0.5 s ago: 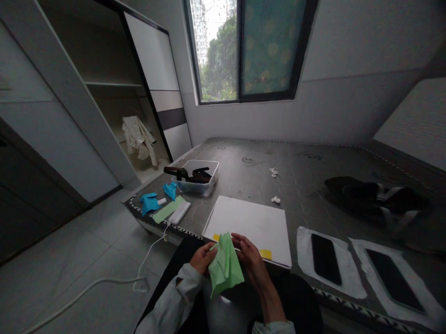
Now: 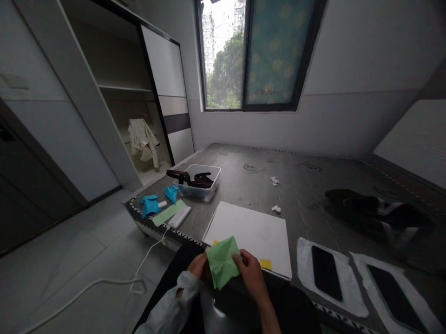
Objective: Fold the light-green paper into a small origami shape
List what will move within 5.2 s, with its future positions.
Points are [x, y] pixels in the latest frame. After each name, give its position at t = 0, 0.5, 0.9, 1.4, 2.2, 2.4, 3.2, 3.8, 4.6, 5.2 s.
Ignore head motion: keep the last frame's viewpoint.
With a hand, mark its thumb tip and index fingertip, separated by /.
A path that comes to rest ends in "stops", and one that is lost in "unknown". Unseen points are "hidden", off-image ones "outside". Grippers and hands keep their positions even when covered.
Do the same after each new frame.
light-green origami paper: [223, 262] [220, 262] [221, 261] [227, 261] [230, 268] [231, 267] [228, 266] [220, 258] [218, 256] [214, 256]
right hand: [234, 252]/[230, 257] [235, 256]/[231, 256] [232, 273]/[229, 259] [238, 251]/[242, 254] [235, 258]/[231, 258] [236, 258]/[232, 257] [233, 253]/[230, 264] [227, 255]/[228, 242] [213, 270]/[216, 243] [217, 266]/[217, 245]

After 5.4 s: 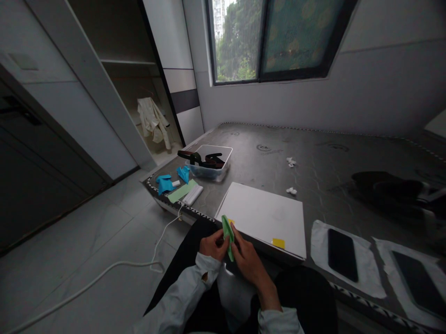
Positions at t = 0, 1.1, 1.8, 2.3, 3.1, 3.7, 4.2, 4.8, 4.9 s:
light-green origami paper: [228, 234] [234, 243] [236, 241] [237, 242] [237, 245] [234, 246] [234, 243] [248, 231] [256, 231]
left hand: [229, 237]/[230, 229] [227, 239]/[232, 231] [230, 236]/[232, 231] [230, 232]/[235, 231] [232, 235]/[235, 234] [231, 231]/[233, 232] [232, 231]/[238, 241] [248, 232]/[246, 226] [254, 235]/[251, 224]
right hand: [232, 243]/[230, 222] [244, 244]/[237, 235] [244, 251]/[238, 229] [244, 236]/[239, 237] [243, 235]/[239, 239] [243, 247]/[238, 239] [241, 240]/[238, 245] [255, 230]/[250, 231] [259, 229]/[254, 230]

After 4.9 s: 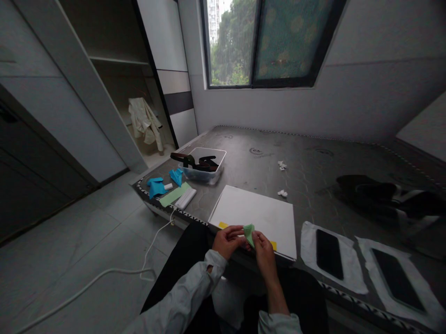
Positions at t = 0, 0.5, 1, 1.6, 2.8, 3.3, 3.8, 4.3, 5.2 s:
light-green origami paper: [249, 234] [241, 228] [241, 233] [236, 232] [236, 230] [239, 241] stops
left hand: [246, 238]/[244, 227] [240, 231]/[241, 230] [240, 232]/[239, 230] [237, 231]/[235, 229] [238, 233]/[237, 231] [233, 239]/[238, 232] [233, 236]/[239, 233] [242, 238]/[240, 234] [236, 232]/[237, 234]
right hand: [252, 231]/[247, 233] [241, 235]/[241, 225] [239, 238]/[240, 222] [235, 241]/[237, 224] [239, 239]/[239, 224] [244, 241]/[240, 228] [247, 237]/[241, 234] [244, 235]/[246, 233] [245, 236]/[244, 237]

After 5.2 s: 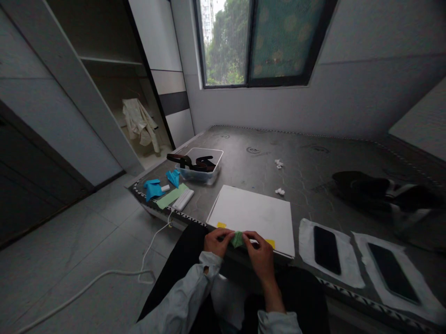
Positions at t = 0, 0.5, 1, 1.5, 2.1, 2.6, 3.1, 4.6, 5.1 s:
light-green origami paper: [238, 239] [238, 229] [238, 229] [239, 231] [236, 231] [237, 235] [236, 237] stops
left hand: [234, 232]/[235, 234] [225, 224]/[223, 226] [226, 225]/[223, 228] [227, 228]/[225, 230] [225, 226]/[223, 228] [229, 230]/[227, 231] [227, 229]/[227, 231] [233, 240]/[238, 234] [230, 244]/[236, 234]
right hand: [244, 235]/[242, 236] [255, 230]/[254, 231] [255, 231]/[257, 229] [251, 232]/[249, 232] [247, 233]/[243, 230] [246, 234]/[239, 232] [236, 244]/[235, 235] [241, 238]/[235, 237] [240, 239]/[235, 239]

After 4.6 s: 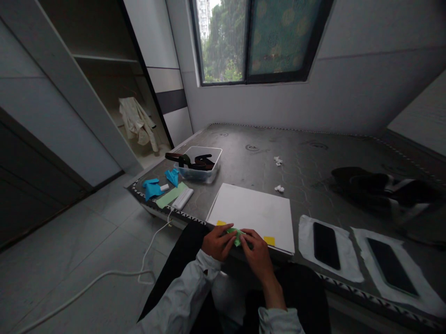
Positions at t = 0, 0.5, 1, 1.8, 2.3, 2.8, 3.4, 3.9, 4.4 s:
left hand: [233, 238]/[238, 232] [230, 242]/[236, 232] [232, 238]/[234, 233] [232, 234]/[231, 235] [232, 233]/[231, 234] [231, 233]/[230, 234] [235, 235]/[229, 226] [237, 236]/[235, 232] [236, 233]/[233, 232]
right hand: [241, 236]/[235, 235] [240, 237]/[235, 236] [239, 239]/[233, 238] [241, 236]/[238, 238] [244, 235]/[241, 232] [240, 237]/[239, 235] [240, 238]/[242, 229] [244, 231]/[242, 232] [253, 227]/[250, 231]

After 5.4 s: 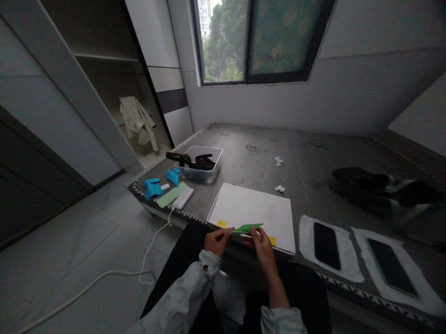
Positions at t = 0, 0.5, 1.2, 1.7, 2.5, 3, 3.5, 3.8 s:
left hand: [232, 231]/[233, 229] [234, 236]/[234, 225] [238, 241]/[236, 229] [239, 242]/[236, 230] [239, 241]/[236, 232] [234, 235]/[230, 229] stops
right hand: [251, 227]/[250, 228] [252, 229]/[252, 224] [246, 231]/[247, 220] [246, 231]/[246, 222] [246, 232]/[246, 222] [245, 232]/[251, 228] [243, 233]/[242, 229] [242, 234]/[242, 230]

